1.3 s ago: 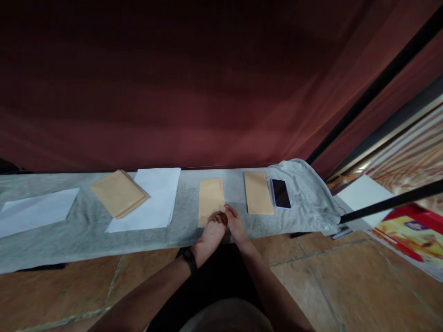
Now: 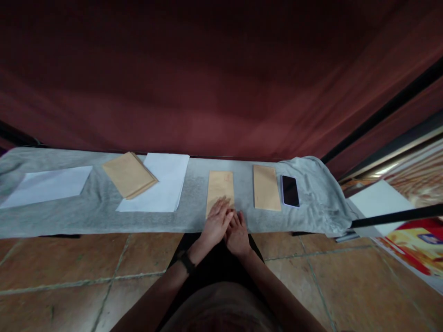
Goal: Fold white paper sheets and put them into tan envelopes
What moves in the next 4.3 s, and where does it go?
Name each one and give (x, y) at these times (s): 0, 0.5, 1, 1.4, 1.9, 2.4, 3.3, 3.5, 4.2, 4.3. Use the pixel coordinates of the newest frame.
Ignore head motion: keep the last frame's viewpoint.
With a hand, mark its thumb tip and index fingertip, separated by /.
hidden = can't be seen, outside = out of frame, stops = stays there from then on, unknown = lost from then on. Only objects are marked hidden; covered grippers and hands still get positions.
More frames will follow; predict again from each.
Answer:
left hand: (228, 213)/(229, 206) (234, 189)/(233, 178) (228, 208)/(231, 197) (222, 234)/(222, 214) (225, 229)/(224, 210) (235, 195)/(231, 183) (223, 235)/(225, 214) (221, 238)/(224, 216) (225, 235)/(225, 216) (225, 236)/(224, 216)

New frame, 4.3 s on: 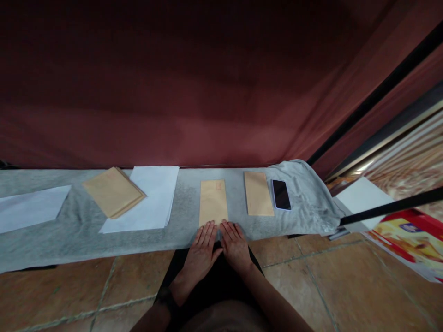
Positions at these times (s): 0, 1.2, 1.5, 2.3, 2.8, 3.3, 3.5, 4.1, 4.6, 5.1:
tan envelope: (213, 203) (214, 204) (214, 203) (224, 201) stops
left hand: (220, 248)/(218, 227) (206, 228)/(203, 217) (209, 222)/(202, 213) (216, 218)/(211, 209) (213, 220)/(214, 211) (234, 195)/(233, 185) (234, 196)/(235, 186) (234, 213)/(236, 201) (232, 234)/(238, 219) (232, 248)/(233, 225)
right hand: (223, 239)/(219, 226) (219, 236)/(220, 225) (219, 232)/(220, 223) (221, 223)/(218, 230) (223, 239)/(223, 223) (221, 239)/(222, 222) (221, 239)/(222, 223) (236, 233)/(234, 219) (230, 236)/(231, 220) (229, 238)/(229, 222)

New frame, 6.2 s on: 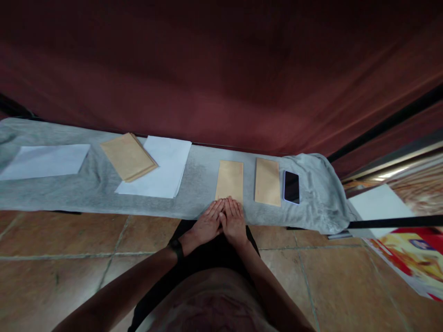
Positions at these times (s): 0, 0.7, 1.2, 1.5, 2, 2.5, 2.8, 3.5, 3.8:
left hand: (224, 226)/(226, 206) (226, 224)/(229, 208) (223, 221)/(230, 208) (223, 222)/(228, 209) (222, 223)/(227, 210) (219, 224)/(222, 209) (221, 219)/(222, 207) (224, 207)/(231, 201) (226, 203)/(232, 197)
right hand: (222, 214)/(224, 201) (228, 179)/(233, 169) (228, 186)/(235, 176) (230, 205)/(232, 192) (232, 219)/(232, 205) (235, 221)/(236, 206) (235, 220)/(237, 206) (242, 204)/(241, 198) (247, 202)/(244, 195)

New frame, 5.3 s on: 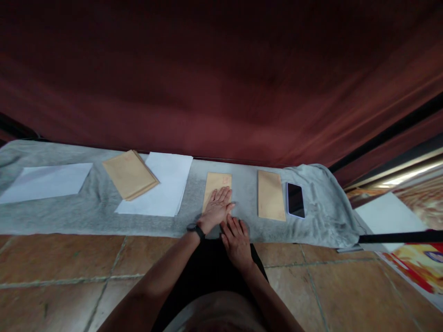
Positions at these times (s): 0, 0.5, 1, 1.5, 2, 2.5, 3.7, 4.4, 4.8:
tan envelope: (217, 195) (217, 195) (217, 195) (217, 195) (217, 195) (217, 195) (222, 187) (239, 192) (269, 195)
left hand: (232, 205)/(232, 192) (233, 199)/(233, 187) (226, 228)/(228, 212) (216, 241)/(221, 223) (215, 241)/(219, 223) (211, 240)/(213, 220) (223, 214)/(220, 202) (233, 219)/(229, 208) (225, 222)/(224, 214)
right hand: (224, 235)/(221, 223) (224, 235)/(221, 222) (224, 235)/(222, 224) (227, 236)/(224, 223) (218, 239)/(219, 223) (221, 239)/(222, 223) (235, 219)/(230, 216) (242, 220)/(240, 226) (266, 217)/(264, 223)

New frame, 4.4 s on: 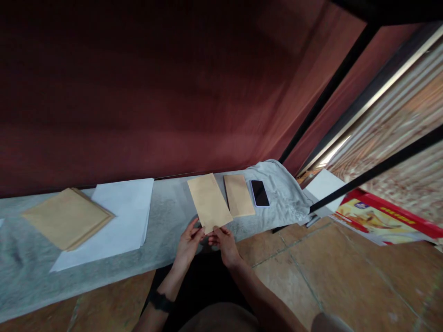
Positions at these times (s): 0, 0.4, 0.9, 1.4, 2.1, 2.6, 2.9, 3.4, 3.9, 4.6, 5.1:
tan envelope: (209, 202) (237, 196) (240, 195) (239, 195) (212, 206) (209, 206) stops
left hand: (206, 228)/(201, 220) (198, 234)/(198, 227) (198, 237)/(200, 233) (198, 238)/(200, 233) (196, 236)/(197, 224) (201, 242)/(210, 230) (201, 241)/(210, 231) (205, 241)/(213, 234) (202, 242)/(210, 239) (201, 245)/(208, 234) (211, 246)/(211, 232)
right hand: (214, 226)/(214, 233) (235, 216)/(236, 222) (237, 214)/(239, 218) (239, 215)/(240, 217) (210, 228)/(213, 232) (212, 230)/(209, 233) (220, 231)/(218, 230) (219, 237)/(217, 223) (217, 237)/(214, 224) (218, 238)/(219, 222) (206, 214)/(208, 202)

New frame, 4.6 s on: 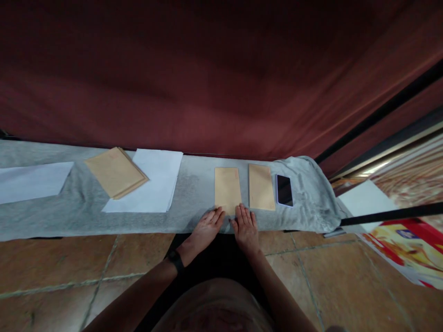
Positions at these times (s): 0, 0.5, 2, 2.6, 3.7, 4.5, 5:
left hand: (217, 224)/(225, 216) (226, 228)/(227, 215) (224, 230)/(227, 216) (235, 213)/(236, 202) (225, 204)/(223, 192) (224, 222)/(227, 212) (225, 222)/(227, 212)
right hand: (234, 222)/(237, 208) (225, 197)/(229, 186) (230, 219)/(228, 207) (234, 227)/(231, 216) (233, 225)/(230, 214) (245, 208)/(250, 198) (246, 206)/(250, 197)

